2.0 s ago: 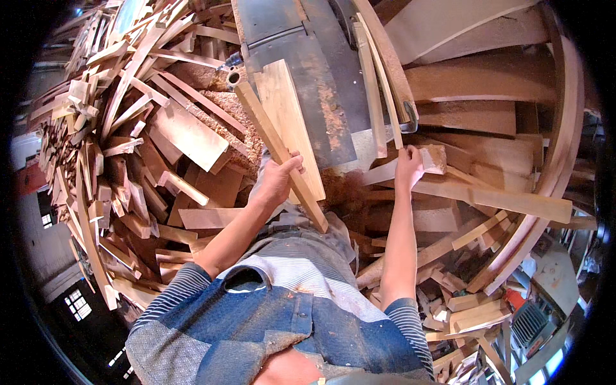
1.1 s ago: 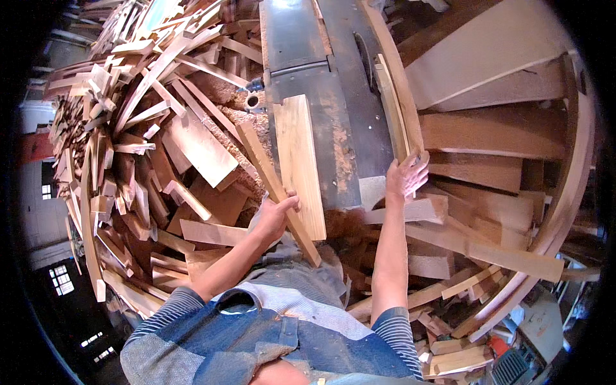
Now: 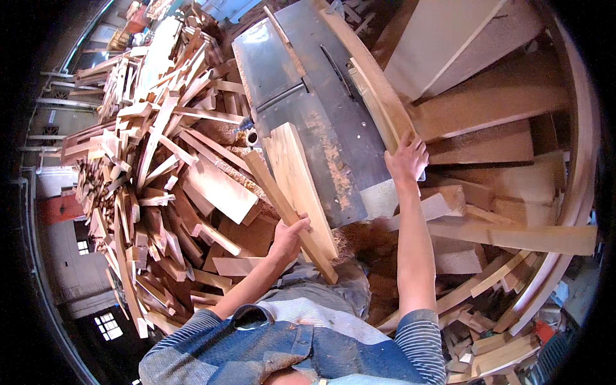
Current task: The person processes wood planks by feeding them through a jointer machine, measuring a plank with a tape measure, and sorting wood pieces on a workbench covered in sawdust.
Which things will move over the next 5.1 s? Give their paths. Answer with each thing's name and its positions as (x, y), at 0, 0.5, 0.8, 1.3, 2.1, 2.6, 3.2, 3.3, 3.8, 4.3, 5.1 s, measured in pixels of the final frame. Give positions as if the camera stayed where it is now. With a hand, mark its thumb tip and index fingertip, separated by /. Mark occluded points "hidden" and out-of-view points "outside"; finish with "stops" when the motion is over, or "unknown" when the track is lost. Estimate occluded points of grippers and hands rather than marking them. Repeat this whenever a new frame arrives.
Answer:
thick wooden strip: (292, 218) (299, 218) (301, 220) (340, 210) (346, 215) (369, 224) (377, 225) (375, 225) (402, 215) (394, 131) (395, 132)
thin pale wooden strip: (379, 104) (390, 124) (388, 124) (384, 132) (407, 189) (440, 291) (493, 296) (493, 286) stops
flat wooden strip: (373, 112) (373, 112) (373, 112) (373, 112) (373, 112) (373, 112) (373, 112) (373, 112) (373, 112) (373, 112) (384, 137)
left hand: (308, 221)/(302, 214) (315, 224)/(309, 216) (320, 225)/(317, 220) (322, 192)/(344, 204) (327, 199)/(349, 210) (363, 211)/(376, 223) (376, 215)/(388, 225) (369, 212)/(383, 223) (396, 198)/(408, 213) (383, 178)/(373, 166) (389, 148)/(387, 140)
right hand: (389, 154)/(410, 132) (423, 195)/(433, 191) (419, 186)/(420, 183) (422, 202)/(427, 199) (438, 247)/(436, 242) (412, 349)/(410, 345) (460, 317)/(461, 307) (461, 305)/(465, 301) (398, 279)/(408, 272) (408, 186)/(415, 183) (418, 207)/(418, 204)

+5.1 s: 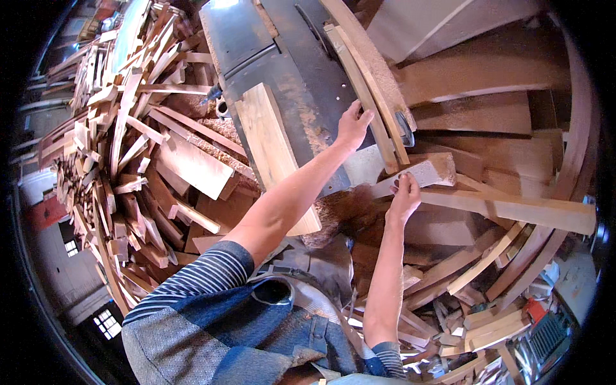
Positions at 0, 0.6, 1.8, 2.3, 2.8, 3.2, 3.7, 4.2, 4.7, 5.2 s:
thick wooden strip: (378, 94) (380, 101) (377, 96) (376, 94) (376, 89) (370, 83) (370, 81) (370, 80) (357, 79) (357, 79)
wide plank with bark edge: (274, 154) (274, 154) (274, 154) (274, 154) (274, 154) (274, 154) (274, 154) (274, 154) (282, 160) (297, 154)
flat wooden strip: (367, 99) (367, 105) (369, 102) (368, 99) (367, 92) (359, 82) (359, 81) (359, 81) (350, 85) (350, 85)
left hand: (372, 112)/(369, 102) (384, 131)/(369, 113) (378, 125)/(373, 108) (377, 124)/(374, 110) (371, 110)/(369, 100) (368, 102)/(365, 94) (368, 100)/(366, 94) (372, 100)/(370, 96) (303, 135)/(292, 120) (279, 136)/(307, 133)
right hand: (405, 176)/(405, 172) (412, 161)/(401, 167) (405, 168)/(408, 160) (397, 169)/(394, 171) (393, 156)/(389, 162) (391, 148)/(387, 158) (392, 147)/(388, 159) (330, 208)/(337, 206) (319, 218)/(320, 216) (346, 213)/(340, 207)

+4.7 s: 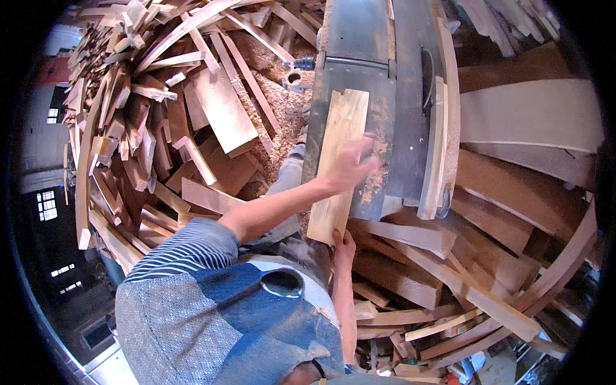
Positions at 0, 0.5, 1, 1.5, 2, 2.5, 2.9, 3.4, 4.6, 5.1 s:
wide plank with bark edge: (338, 166) (364, 176) (406, 200) (424, 181) (424, 171) (426, 162) (429, 162) (431, 157) (432, 143) (433, 138)
left hand: (377, 162)/(372, 141) (362, 151)/(377, 160) (418, 192)/(399, 179) (425, 185)/(413, 165) (425, 178)/(418, 162) (429, 167)/(419, 148) (347, 161)/(337, 143) (337, 170)/(312, 145) (337, 171)/(311, 147) unknown
right hand: (335, 231)/(333, 228) (369, 241)/(362, 233) (377, 260)/(404, 254) (401, 238)/(426, 234) (403, 230)/(429, 215) (409, 219)/(435, 205) (413, 208)/(439, 195) (418, 199)/(445, 186) (422, 188)/(445, 174) (422, 183)/(447, 169)

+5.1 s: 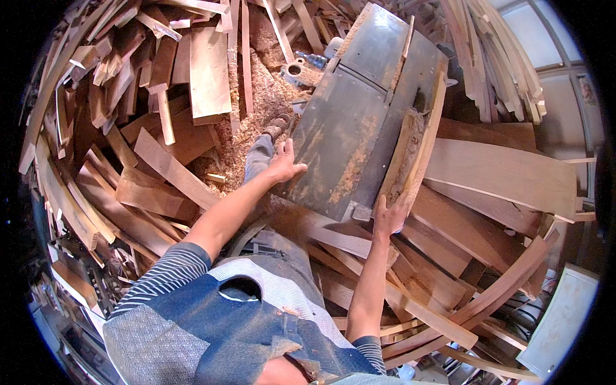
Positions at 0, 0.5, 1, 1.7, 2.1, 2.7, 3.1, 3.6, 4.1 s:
wide plank with bark edge: (405, 162) (406, 158) (408, 154) (408, 148) (410, 144) (412, 140) (412, 138) (413, 135) (413, 133)
right hand: (384, 197)/(409, 191) (385, 192)/(411, 186) (386, 188)/(412, 181) (389, 182)/(413, 176) (390, 178)/(416, 171) (392, 174)/(416, 167) (393, 171)/(418, 164) (394, 168)/(419, 162) (394, 166)/(419, 159)

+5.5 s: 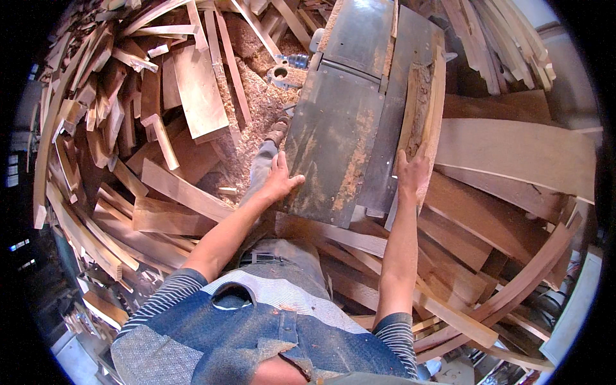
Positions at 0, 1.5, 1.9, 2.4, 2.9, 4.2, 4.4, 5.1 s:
wide plank with bark edge: (418, 115) (417, 107) (418, 115) (417, 113) (417, 108) (418, 99) (418, 98) (420, 94)
left hand: (303, 178)/(279, 151) (392, 174)/(404, 147) (394, 171)/(404, 141) (393, 168)/(405, 138) (393, 163)/(405, 135) (397, 153)/(409, 124) (397, 151)/(410, 122) (399, 144)/(412, 117)
right hand: (401, 153)/(427, 141) (400, 150)/(425, 138) (423, 184)/(428, 175) (421, 175)/(422, 163) (422, 171)/(423, 159) (425, 161)/(426, 148) (425, 159)/(427, 146) (426, 157)/(427, 142)

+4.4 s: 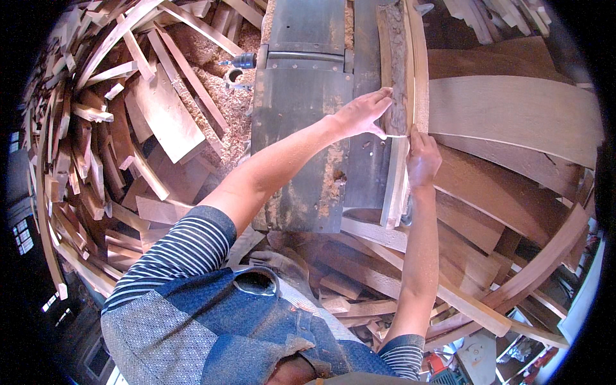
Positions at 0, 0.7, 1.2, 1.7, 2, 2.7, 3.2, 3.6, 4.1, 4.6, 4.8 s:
wide plank with bark edge: (395, 69) (396, 63) (395, 60) (395, 56) (395, 53) (393, 47) (393, 44) (392, 41) (393, 36) stops
left hand: (381, 137)/(389, 101) (381, 129)/(391, 94) (381, 125)/(389, 91) (382, 120)/(388, 85) (383, 114)/(389, 81) (383, 108)/(389, 73) (384, 102)/(390, 69) (383, 99)/(388, 65) (382, 92)/(388, 61) (383, 88)/(389, 57) (382, 87)/(389, 56)
right hand: (415, 141)/(414, 126) (416, 139)/(414, 121) (415, 134)/(414, 116) (416, 125)/(414, 109) (416, 122)/(415, 104) (417, 116)/(414, 97) (416, 109)/(414, 92) (417, 108)/(415, 88) (418, 100)/(414, 84) stops

